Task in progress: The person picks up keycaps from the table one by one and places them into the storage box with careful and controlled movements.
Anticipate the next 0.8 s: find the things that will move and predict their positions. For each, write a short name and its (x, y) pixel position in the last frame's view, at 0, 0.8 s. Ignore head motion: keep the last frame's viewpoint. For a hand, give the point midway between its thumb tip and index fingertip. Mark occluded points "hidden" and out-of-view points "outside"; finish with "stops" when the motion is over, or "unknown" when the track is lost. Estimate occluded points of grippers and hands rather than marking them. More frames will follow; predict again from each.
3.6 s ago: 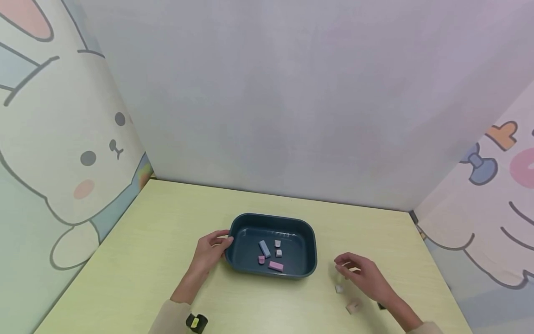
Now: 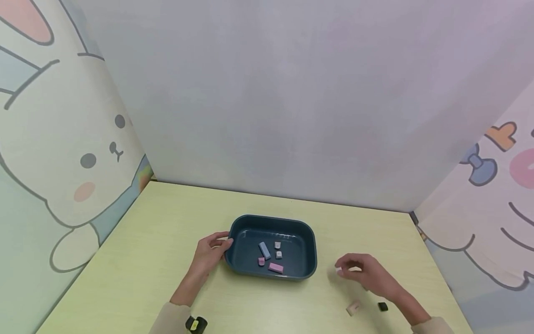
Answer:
small white keycap: (339, 270) (333, 259)
right hand: (340, 273) (334, 263)

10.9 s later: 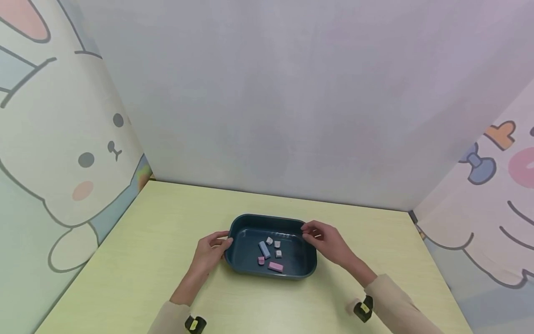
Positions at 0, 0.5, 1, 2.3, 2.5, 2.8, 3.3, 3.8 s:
right hand: (304, 237) (313, 241) (322, 247) (343, 270) (346, 274) (350, 280) (358, 292) (362, 303)

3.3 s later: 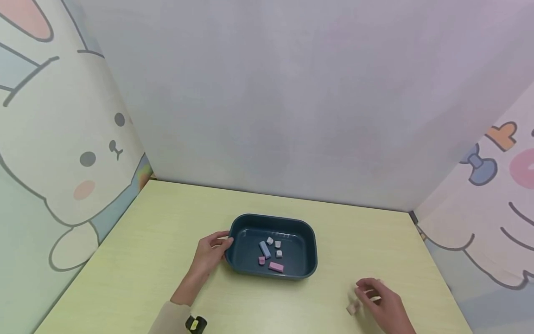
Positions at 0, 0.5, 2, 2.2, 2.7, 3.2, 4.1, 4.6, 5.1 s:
long beige keycap: (353, 306) (353, 306) (352, 302) (351, 300) (349, 296) (346, 292) (341, 275) (336, 265) (330, 259)
right hand: (359, 293) (363, 304) (353, 306) (352, 303) (350, 299) (348, 294) (342, 272) (338, 264) (332, 260)

